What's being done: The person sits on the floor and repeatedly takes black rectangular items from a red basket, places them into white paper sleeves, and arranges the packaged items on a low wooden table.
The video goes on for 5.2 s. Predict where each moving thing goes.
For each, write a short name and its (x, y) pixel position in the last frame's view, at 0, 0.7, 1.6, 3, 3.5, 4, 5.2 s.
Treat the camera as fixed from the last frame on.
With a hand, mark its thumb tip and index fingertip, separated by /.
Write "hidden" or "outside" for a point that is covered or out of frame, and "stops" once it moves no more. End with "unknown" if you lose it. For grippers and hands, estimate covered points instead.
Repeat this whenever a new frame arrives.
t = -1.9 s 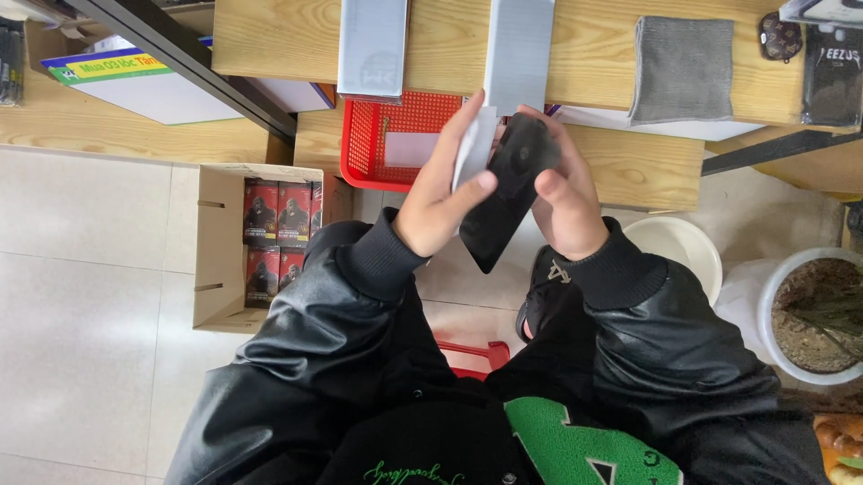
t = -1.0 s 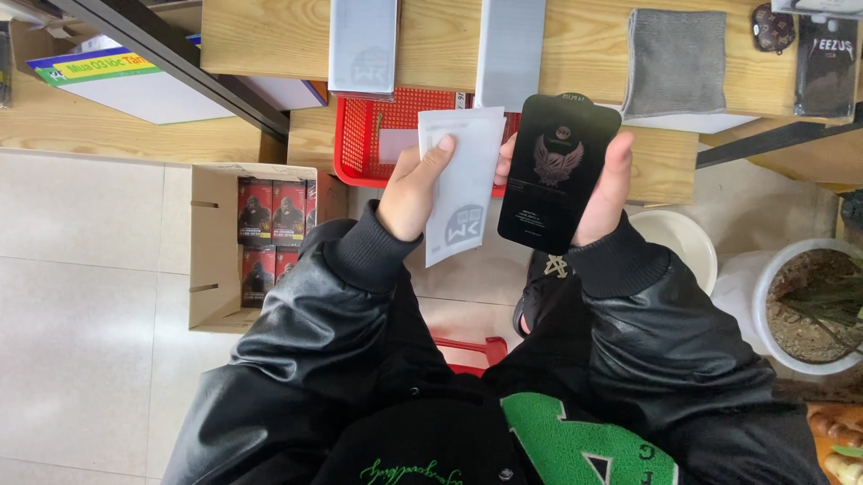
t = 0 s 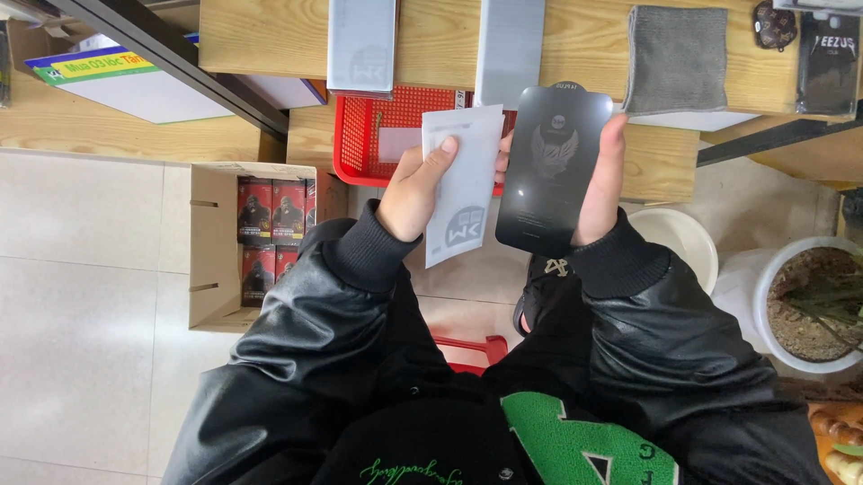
black screen protector with eagle print: (554, 168) (550, 168) (558, 171) (605, 134) (578, 135) (583, 130) (548, 145)
white paper sleeve with round logo: (461, 183) (461, 184) (459, 182) (477, 187) (472, 187) (478, 178) (484, 179)
left hand: (450, 141)/(482, 147) (453, 140)/(490, 143) (450, 140)/(476, 138) (475, 158)/(477, 151) (476, 168)/(482, 169) (476, 166)/(480, 165) (492, 185)/(499, 166)
right hand: (624, 120)/(506, 145) (618, 113)/(508, 139) (630, 136)/(507, 148) (704, 106)/(663, 41) (668, 100)/(623, 82) (671, 98)/(627, 85) (605, 100)/(616, 95)

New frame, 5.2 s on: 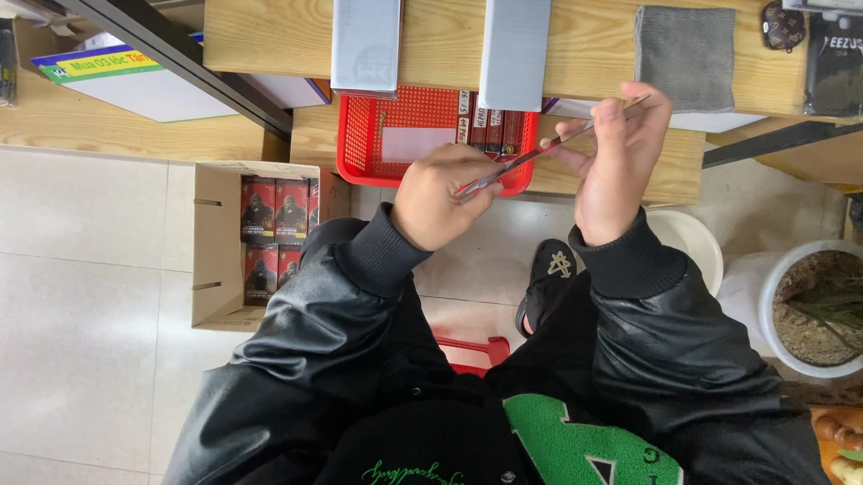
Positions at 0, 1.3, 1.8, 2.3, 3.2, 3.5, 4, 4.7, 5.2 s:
black screen protector with eagle print: (553, 145) (523, 148) (492, 143) hidden hidden hidden hidden hidden hidden
white paper sleeve with round logo: (488, 179) (472, 233) (471, 214) (473, 214) (487, 201) (470, 184) (467, 180) (485, 205) (474, 191)
left hand: (496, 185)/(504, 167) (482, 159)/(492, 183) (466, 131)/(483, 123) (465, 134)/(484, 122) (500, 168)/(499, 156) (455, 127)/(462, 137) (439, 122)/(451, 140) (486, 152)/(476, 174) (451, 128)/(455, 160)
right hand: (611, 100)/(622, 95) (586, 113)/(572, 72) (488, 186)/(488, 131) (492, 184)/(494, 139) (508, 164)/(518, 125) (460, 221)/(454, 214) (457, 223)/(441, 209) (526, 143)/(517, 171) (490, 175)/(485, 189)

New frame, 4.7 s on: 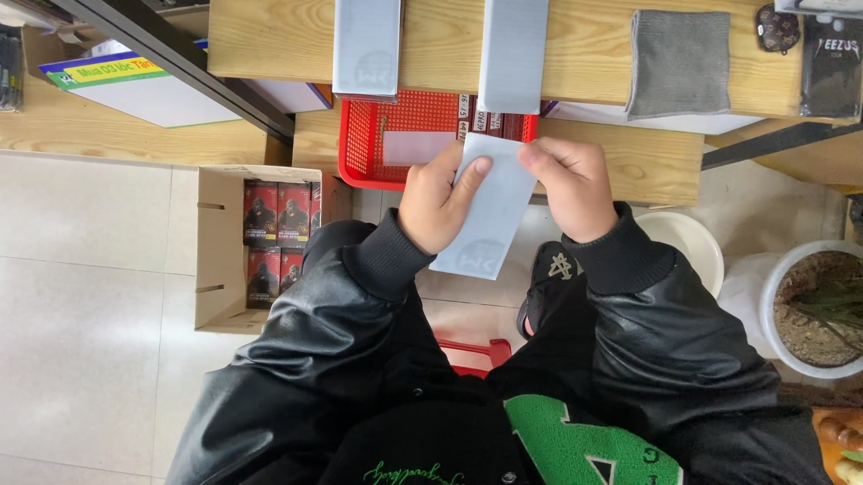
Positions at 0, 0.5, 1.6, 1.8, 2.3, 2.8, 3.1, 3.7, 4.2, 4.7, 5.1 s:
white paper sleeve with round logo: (485, 206) (470, 193) (464, 94) (389, 21) (373, 28) (367, 26) (368, 13) (370, 7) (368, 9) (371, 11) (364, 24)
white paper sleeve: (514, 50) (514, 50) (514, 50) (514, 50) (514, 50) (514, 50) (514, 50) (528, 49) (532, 58) stops
left hand: (486, 153)/(476, 175) (452, 130)/(455, 162) (459, 118)/(437, 96) (388, 51)/(368, 30) (364, 51)/(330, 23) (387, 45)/(341, 10) (401, 53)/(350, 11) (406, 59)/(356, 16) (406, 58)/(358, 17) (407, 59)/(357, 17) (369, 17)/outside
right hand: (526, 144)/(517, 173) (490, 177)/(485, 190) (485, 169)/(484, 190) (507, 145)/(504, 163) (496, 161)/(491, 170) (518, 132)/(517, 141) (526, 90)/(550, 112) (538, 84)/(558, 110) (550, 95)/(560, 118) stops

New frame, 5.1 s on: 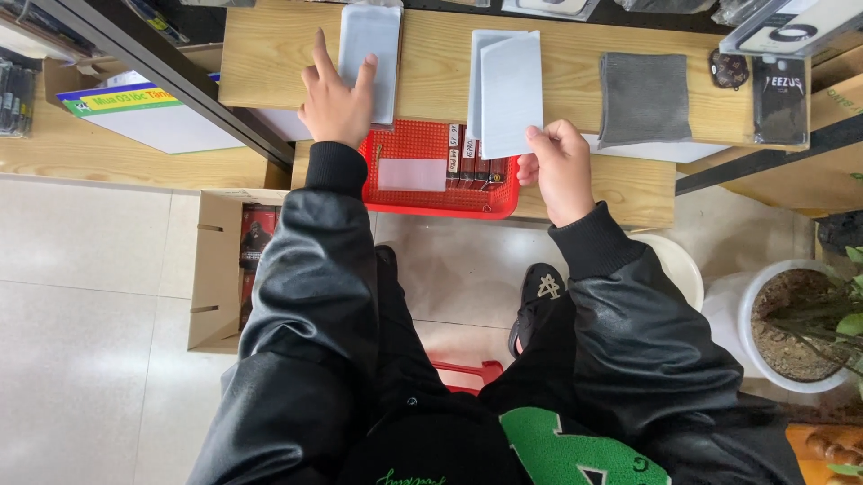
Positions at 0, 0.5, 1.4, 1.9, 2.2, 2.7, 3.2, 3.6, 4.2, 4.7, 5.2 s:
white paper sleeve: (511, 96) (494, 95) (448, 117) (460, 154) (463, 153) (475, 166) (477, 166) (460, 151) (458, 149) (506, 212) (526, 251)
black screen protector with eagle print: hidden hidden hidden hidden hidden (492, 100) (495, 92) (464, 59) (447, 53) (536, 133) (572, 159)
left hand: (368, 57)/(318, 32) (411, 74)/(404, 100) (394, 87)/(451, 93) (403, 98)/(494, 106) (411, 102)/(502, 126) (424, 115)/(520, 152) (445, 133)/(518, 151) (423, 119)/(507, 143) (441, 130)/(502, 138) (515, 199)/(544, 200) (529, 237)/(564, 240)
right hand: (531, 129)/(541, 150) (521, 140)/(532, 158) (480, 186)/(481, 181) (454, 212)/(455, 227) (454, 211)/(455, 222) (463, 230)/(466, 237) (491, 220)/(466, 210) (469, 208)/(455, 203) (473, 203)/(460, 194) (577, 158)/(520, 103) (602, 129)/(566, 99)

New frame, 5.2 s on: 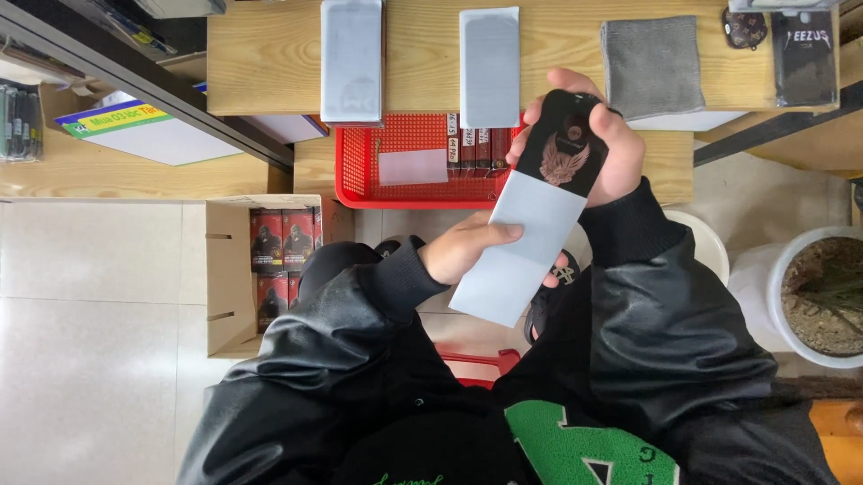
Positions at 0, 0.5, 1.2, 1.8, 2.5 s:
white paper sleeve: (518, 248) (515, 254) (454, 237) (424, 145) (491, 142)
black screen protector with eagle print: (564, 145) (614, 122) (495, 220) (465, 197) (487, 218)
left hand: (522, 233)/(562, 230) (509, 212)/(567, 227) (460, 168)/(531, 189) (420, 147)/(499, 157) (417, 152)/(486, 151)
right hand: (593, 110)/(553, 80) (706, 48)/(643, 31) (551, 118)/(509, 106) (561, 127)/(576, 146) (528, 183)/(542, 196)

